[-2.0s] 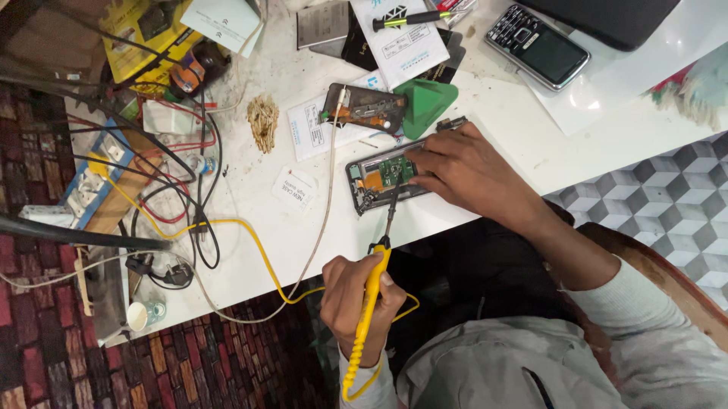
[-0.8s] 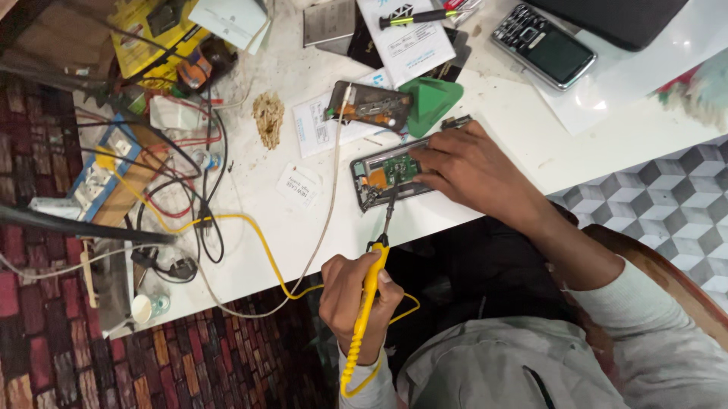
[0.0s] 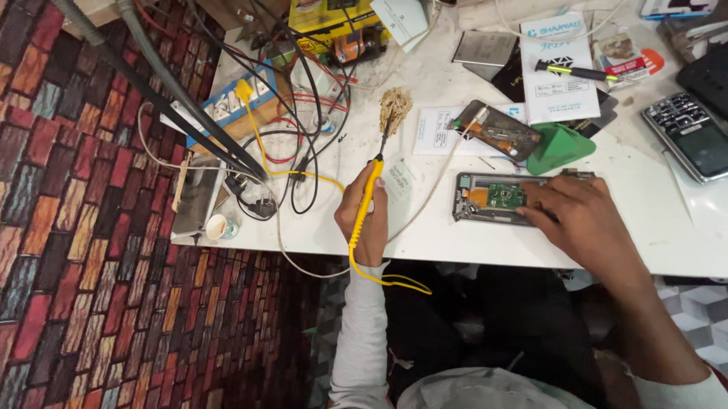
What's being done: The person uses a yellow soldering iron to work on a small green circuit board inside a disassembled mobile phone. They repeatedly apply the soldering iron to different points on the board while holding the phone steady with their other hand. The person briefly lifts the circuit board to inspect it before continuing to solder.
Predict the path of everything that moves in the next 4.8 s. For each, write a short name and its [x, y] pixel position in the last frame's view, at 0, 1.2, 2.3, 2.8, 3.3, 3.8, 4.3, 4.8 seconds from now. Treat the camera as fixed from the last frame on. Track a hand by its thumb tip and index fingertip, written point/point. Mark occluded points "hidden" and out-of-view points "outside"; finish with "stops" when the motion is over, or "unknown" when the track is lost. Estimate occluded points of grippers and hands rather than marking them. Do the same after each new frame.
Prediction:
yellow soldering iron: [371, 185] [373, 184] [374, 183] [373, 183] [373, 182] [371, 182] [370, 183] [397, 227]
left hand: [376, 181]/[369, 163] [379, 179]/[371, 160] [381, 177]/[374, 158] [380, 178]/[372, 161] [378, 178]/[371, 160] [378, 178]/[370, 160] [377, 179]/[370, 161] [397, 234]/[393, 214]

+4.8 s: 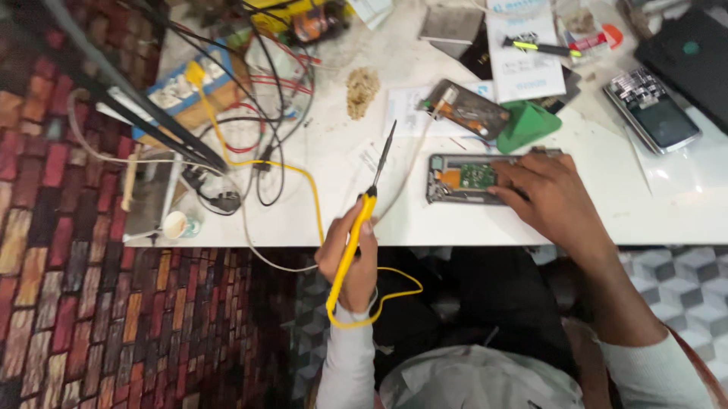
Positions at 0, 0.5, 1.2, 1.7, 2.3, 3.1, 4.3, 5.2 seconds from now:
yellow soldering iron: [363, 216] [434, 284] [438, 290] [442, 289] [444, 289] [438, 284] [443, 278] [436, 282]
left hand: [363, 223]/[358, 203] [440, 286]/[434, 264] [440, 290]/[437, 269] [446, 287]/[442, 266] [448, 287]/[445, 265] [444, 283]/[441, 260] [445, 276]/[444, 254] [440, 279]/[440, 256]

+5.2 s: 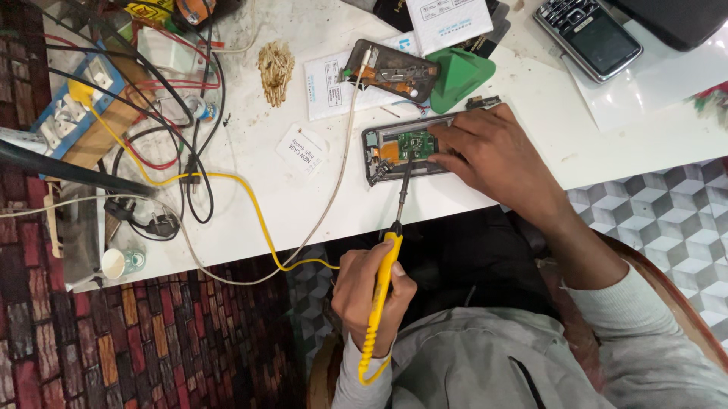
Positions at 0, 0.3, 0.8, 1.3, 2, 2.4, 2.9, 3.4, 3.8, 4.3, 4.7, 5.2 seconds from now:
yellow soldering iron: [387, 266] [390, 263] [390, 256] [390, 255] [378, 258] [382, 252] [382, 253] [378, 256] [307, 211] [274, 178] stops
left hand: [391, 260]/[384, 238] [394, 257]/[387, 234] [394, 253]/[388, 230] [395, 251]/[390, 227] [384, 252]/[376, 228] [387, 249]/[380, 224] [387, 249]/[381, 225] [382, 252]/[375, 228] [312, 214]/[297, 194] [279, 176]/[260, 156] [283, 175]/[264, 155] [286, 176]/[266, 154]

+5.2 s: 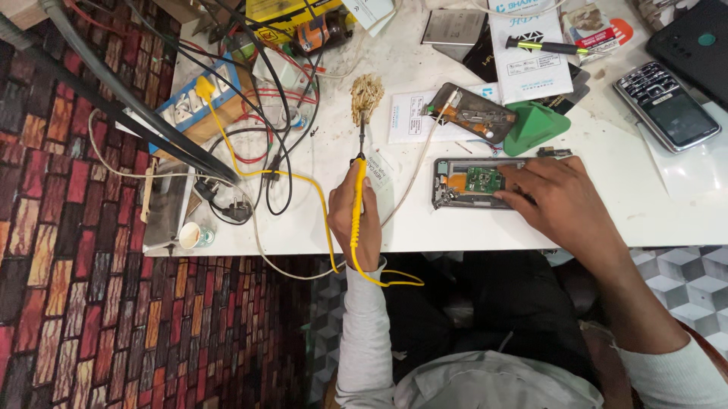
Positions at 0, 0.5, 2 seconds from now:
yellow soldering iron: [359, 185] [361, 185] [449, 283]
left hand: [366, 184]/[354, 163] [366, 185]/[356, 163] [452, 284]/[447, 260]

